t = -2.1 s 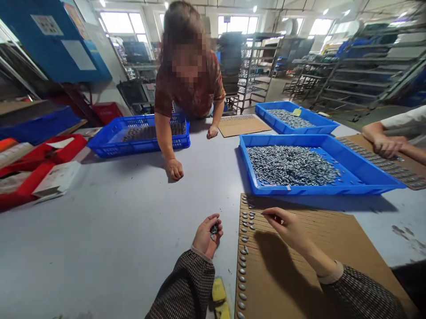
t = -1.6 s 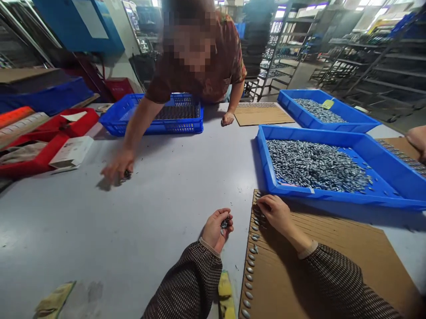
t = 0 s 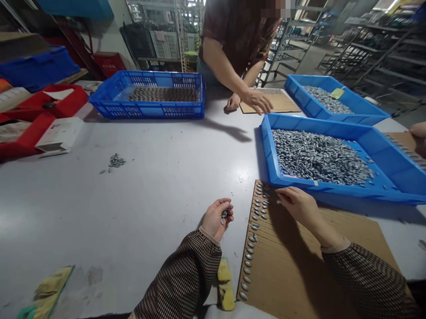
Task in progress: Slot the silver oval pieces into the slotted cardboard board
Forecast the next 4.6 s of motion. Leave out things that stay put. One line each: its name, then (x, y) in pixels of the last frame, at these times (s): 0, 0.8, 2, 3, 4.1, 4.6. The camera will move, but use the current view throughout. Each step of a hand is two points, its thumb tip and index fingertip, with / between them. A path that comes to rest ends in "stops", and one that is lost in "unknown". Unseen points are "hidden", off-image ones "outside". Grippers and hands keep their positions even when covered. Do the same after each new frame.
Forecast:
right hand: (281, 193)/(275, 193) (272, 194)/(268, 195) (274, 188)/(270, 188) (271, 186)/(265, 186) (273, 195)/(268, 194) (269, 196)/(264, 198)

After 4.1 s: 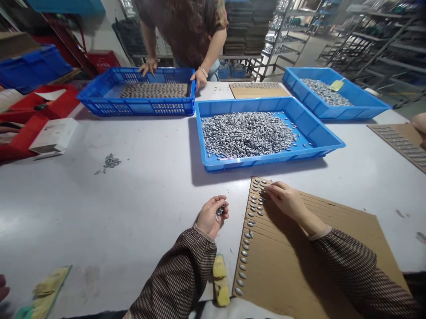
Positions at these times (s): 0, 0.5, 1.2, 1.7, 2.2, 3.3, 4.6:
right hand: (269, 191)/(264, 190) (265, 193)/(260, 194) (265, 193)/(262, 194) (267, 198)/(263, 199) (257, 194)/(254, 196) (268, 203)/(263, 201) (266, 205)/(263, 206)

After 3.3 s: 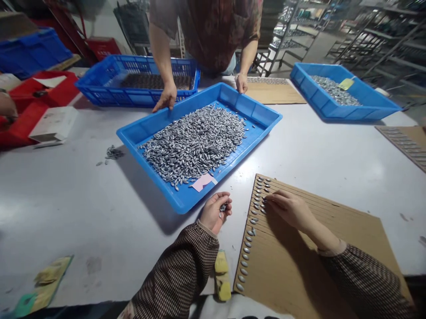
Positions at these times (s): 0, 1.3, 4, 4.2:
handful of silver oval pieces: (223, 208) (223, 207) (231, 212) (238, 213)
left hand: (230, 196)/(228, 195) (230, 196)/(227, 195) (242, 196)/(244, 198) (249, 202)/(248, 201)
right hand: (272, 200)/(266, 199) (269, 203)/(266, 204) (243, 216)/(235, 205) (297, 217)/(291, 211)

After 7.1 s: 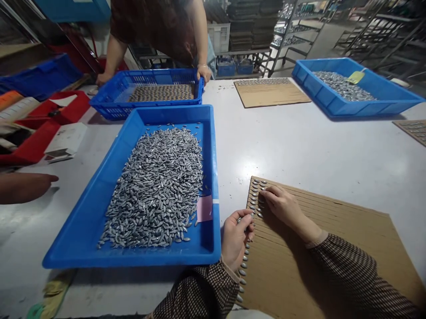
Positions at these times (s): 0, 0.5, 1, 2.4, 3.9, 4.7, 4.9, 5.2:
right hand: (267, 196)/(260, 194) (273, 196)/(266, 191) (267, 182)/(262, 184) (270, 186)/(264, 186) (265, 225)/(257, 222) (267, 200)/(263, 200) stops

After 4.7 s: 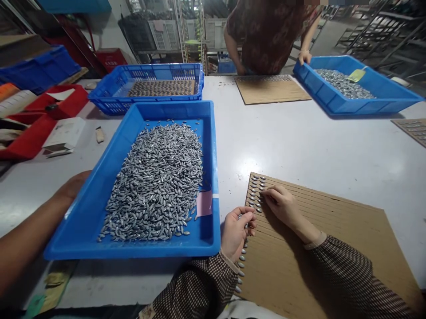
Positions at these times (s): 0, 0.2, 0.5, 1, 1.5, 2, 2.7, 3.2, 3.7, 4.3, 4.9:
handful of silver oval pieces: (245, 225) (246, 225) (245, 224) (247, 226) (251, 242) (247, 253) (243, 261) stops
silver oval piece: hidden hidden hidden (253, 211) (271, 219) (258, 216) (257, 214) (259, 212) hidden hidden hidden
left hand: (255, 214)/(253, 212) (254, 214)/(253, 212) (250, 210)/(251, 209) (251, 214)/(256, 208) (256, 224)/(259, 226) (252, 240)/(255, 233) (248, 248)/(252, 238) (247, 246)/(250, 239) (247, 245)/(250, 238) stops
right hand: (266, 195)/(262, 196) (266, 195)/(261, 195) (266, 195)/(261, 194) (262, 214)/(252, 207) (277, 223)/(272, 223) (267, 220)/(258, 218) (266, 221)/(256, 217) (268, 216)/(258, 212) (261, 211)/(256, 210) (255, 208)/(253, 211) (255, 208)/(254, 212)

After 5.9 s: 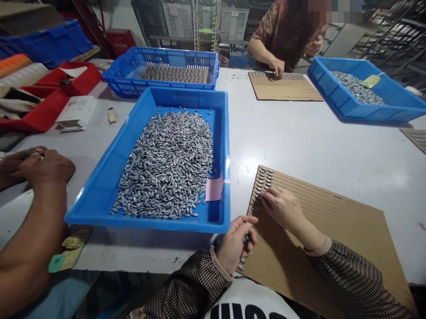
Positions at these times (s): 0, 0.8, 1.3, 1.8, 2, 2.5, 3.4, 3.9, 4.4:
handful of silver oval pieces: (246, 239) (246, 240) (245, 241) (242, 247) (241, 247) (242, 248) (242, 246) (242, 246) (254, 255)
left hand: (251, 225)/(255, 222) (252, 227)/(255, 225) (250, 226)/(254, 224) (248, 230)/(252, 230) stops
right hand: (264, 196)/(264, 200) (262, 206)/(260, 208) (261, 206)/(261, 211) (264, 214)/(262, 215) (260, 221)/(257, 218) (262, 217)/(258, 219) (258, 221)/(253, 219) (258, 220)/(252, 220) (267, 248)/(256, 238)

